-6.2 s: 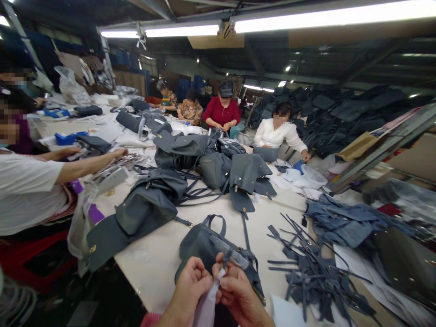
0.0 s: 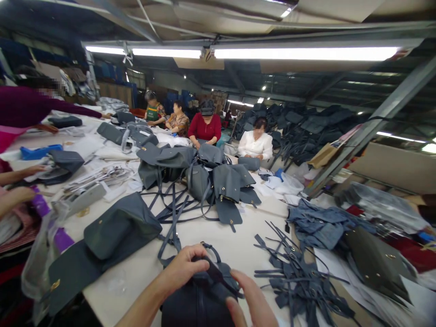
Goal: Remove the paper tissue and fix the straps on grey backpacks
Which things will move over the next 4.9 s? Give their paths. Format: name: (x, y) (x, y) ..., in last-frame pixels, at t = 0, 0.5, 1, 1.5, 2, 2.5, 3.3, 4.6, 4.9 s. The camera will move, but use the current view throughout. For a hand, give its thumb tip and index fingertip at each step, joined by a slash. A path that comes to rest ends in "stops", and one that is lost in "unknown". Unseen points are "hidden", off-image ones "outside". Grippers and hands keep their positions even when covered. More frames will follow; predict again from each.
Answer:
grey backpack with wrapped handle: (198, 295) (202, 284) (196, 289) (194, 315) (198, 316) (203, 305) (203, 306) stops
grey strap with gold ring: (218, 275) (207, 290) (207, 313) (188, 325) (188, 321) (198, 311) (194, 312) (198, 300) (200, 295)
left hand: (208, 267)/(208, 268) (200, 266)/(202, 254) (205, 315)/(214, 320) (181, 319)/(172, 321) outside (202, 323)/outside (198, 325)/outside (195, 308)/(188, 319) (199, 308)/(189, 317)

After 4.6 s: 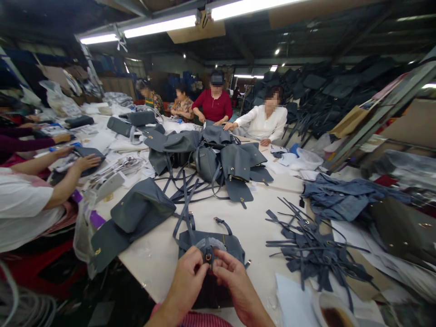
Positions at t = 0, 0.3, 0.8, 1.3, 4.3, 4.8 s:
grey backpack with gold zipper: (136, 213) (136, 213) (136, 213) (136, 213) hidden (150, 210)
left hand: (205, 266)/(199, 274) (208, 266)/(200, 272) (204, 269)/(213, 272) (199, 271)/(207, 273) unknown
right hand: (212, 270)/(210, 252) (212, 268)/(215, 250) (210, 265)/(216, 243) (214, 287)/(219, 244) unknown

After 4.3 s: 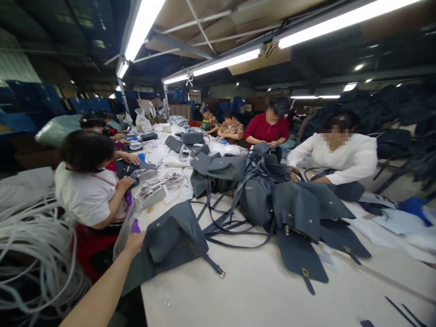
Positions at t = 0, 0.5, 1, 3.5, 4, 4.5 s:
grey backpack with gold zipper: hidden (180, 238) outside hidden outside outside

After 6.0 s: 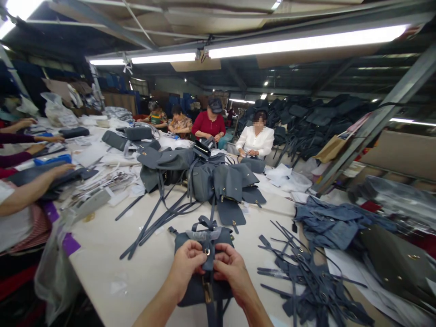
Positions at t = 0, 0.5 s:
left hand: (209, 254)/(205, 253) (209, 270)/(208, 265)

